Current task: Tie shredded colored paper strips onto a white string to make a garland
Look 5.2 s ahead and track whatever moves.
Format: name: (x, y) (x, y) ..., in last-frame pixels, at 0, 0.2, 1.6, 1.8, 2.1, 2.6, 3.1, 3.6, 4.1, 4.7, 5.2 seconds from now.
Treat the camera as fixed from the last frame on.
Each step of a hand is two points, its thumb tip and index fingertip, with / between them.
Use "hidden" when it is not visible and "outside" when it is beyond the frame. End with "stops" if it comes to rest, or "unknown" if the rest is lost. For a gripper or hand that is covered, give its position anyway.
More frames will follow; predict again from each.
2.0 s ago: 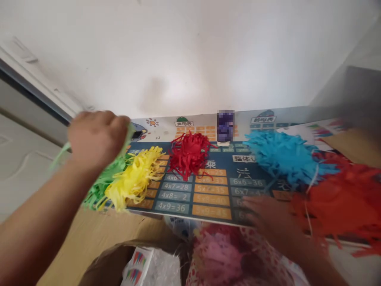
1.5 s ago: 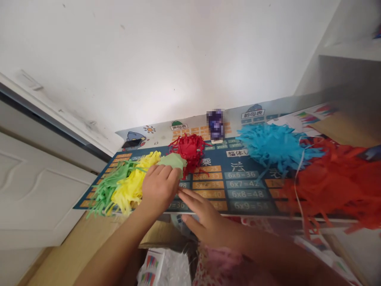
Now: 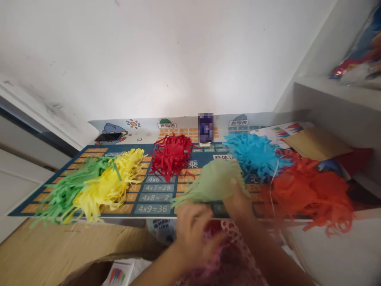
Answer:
light green fringed paper sheet: (214, 183) (220, 185) (202, 195) (201, 193) (206, 193) (206, 196) (205, 192) (208, 190) (208, 190) (207, 189) (212, 187)
left hand: (217, 228)/(215, 217) (236, 223)/(242, 213) (206, 201)/(212, 186) (204, 206)/(212, 190) (207, 209)/(214, 195) (211, 208)/(215, 197) (195, 199)/(199, 198) (197, 184)/(193, 188) (197, 185)/(193, 185) (200, 198)/(204, 194) (200, 198)/(202, 194)

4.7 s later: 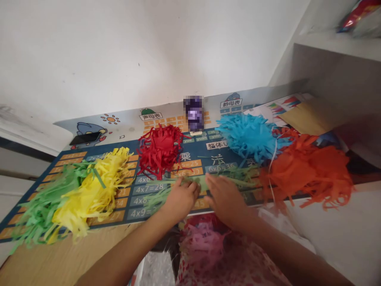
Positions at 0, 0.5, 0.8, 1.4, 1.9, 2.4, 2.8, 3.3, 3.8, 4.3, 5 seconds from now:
left hand: (196, 194)/(200, 188) (196, 195)/(198, 189) (196, 194)/(196, 189) (195, 187)/(197, 186) (191, 182)/(190, 186) (191, 181)/(187, 186) (195, 183)/(197, 180) (199, 189)/(194, 184) (194, 182)/(194, 181) (190, 183)/(191, 184) (190, 179)/(188, 181)
right hand: (209, 194)/(206, 180) (223, 191)/(220, 188) (218, 190)/(219, 193) (210, 189)/(209, 185) (217, 176)/(220, 179) (214, 173)/(223, 177) (214, 174)/(219, 172) (214, 177)/(216, 179) (207, 180)/(210, 179) (216, 175)/(218, 177) (216, 172)/(218, 175)

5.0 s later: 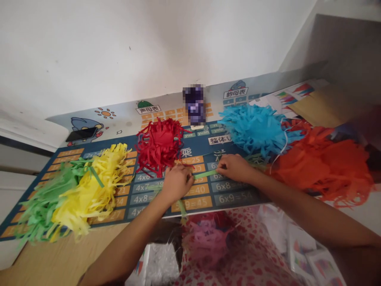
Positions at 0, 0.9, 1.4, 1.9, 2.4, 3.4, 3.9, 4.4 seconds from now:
light green fringed paper sheet: (205, 174) (205, 176) (204, 175) (199, 177) (203, 176) (206, 173) (207, 179) (223, 246)
left hand: (191, 176)/(189, 179) (198, 178)/(195, 180) (197, 178)/(196, 176) (196, 176)/(195, 177) (191, 181)/(192, 180) (201, 182)/(202, 177) (201, 184)/(203, 181) (208, 224)/(216, 220)
right hand: (218, 169)/(220, 171) (213, 175)/(216, 176) (212, 173)/(214, 173) (201, 177)/(204, 175) (215, 173)/(217, 175) (212, 176)/(214, 179) (211, 185)/(213, 187) (213, 228)/(218, 226)

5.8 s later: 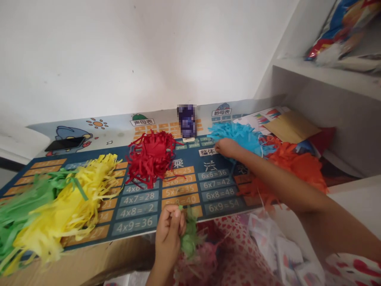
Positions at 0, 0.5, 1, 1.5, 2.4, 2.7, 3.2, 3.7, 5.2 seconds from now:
light green fringed paper sheet: (189, 233) (190, 233) (197, 237) (200, 231) (200, 226) (198, 246) (200, 244) (196, 233) (185, 233)
left hand: (177, 208)/(179, 216) (189, 203)/(191, 207) (201, 207)/(204, 210) (203, 212)/(204, 213) (203, 222)/(203, 223) (201, 218)/(199, 220) (200, 214)/(198, 214) (192, 212)/(195, 213) (186, 208)/(183, 211)
right hand: (218, 149)/(217, 151) (207, 170)/(203, 173) (207, 207)/(203, 197) (210, 209)/(204, 208) (210, 214)/(211, 221) (204, 218)/(204, 219) (206, 211)/(204, 216) (200, 207)/(197, 211) (188, 129)/(189, 127)

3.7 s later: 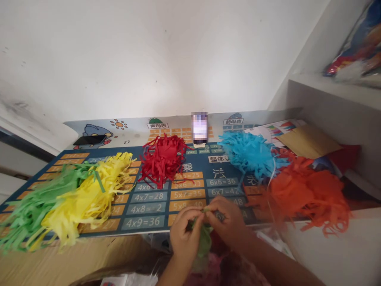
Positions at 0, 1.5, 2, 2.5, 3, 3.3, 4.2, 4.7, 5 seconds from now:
light green fringed paper sheet: (204, 237) (193, 235) (194, 244) (200, 254) (208, 250) (212, 247) (219, 241) (220, 241) (221, 244)
left hand: (201, 215)/(204, 216) (195, 210)/(192, 213) (193, 206)/(189, 209) (201, 216)/(197, 220) (203, 220)/(204, 224) (204, 222)/(208, 224) (211, 222)/(215, 222) (212, 221)/(216, 222) (213, 223)/(214, 227)
right hand: (209, 211)/(206, 215) (200, 135)/(201, 133) (200, 192)/(199, 192) (205, 212)/(204, 221) (210, 213)/(209, 219) (213, 216)/(210, 220) (221, 216)/(216, 217) stops

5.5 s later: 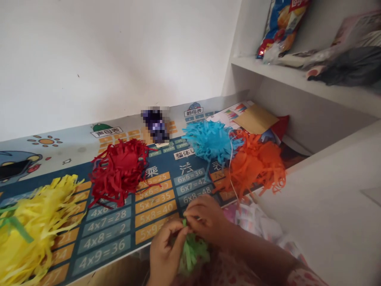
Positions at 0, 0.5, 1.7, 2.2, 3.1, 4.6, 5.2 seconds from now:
light green fringed paper sheet: (193, 249) (194, 257) outside outside outside outside outside
white string: (230, 165) (234, 158) outside outside outside (205, 277) (187, 254)
left hand: (185, 228)/(185, 231) (191, 234)/(185, 240) outside outside outside (196, 265)/(200, 265) outside/(204, 277)
right hand: (195, 207)/(191, 209) (233, 158)/(232, 161) (341, 243)/(334, 245) (371, 274)/(346, 259) outside (237, 276)/(232, 252) (182, 257)/(191, 253)

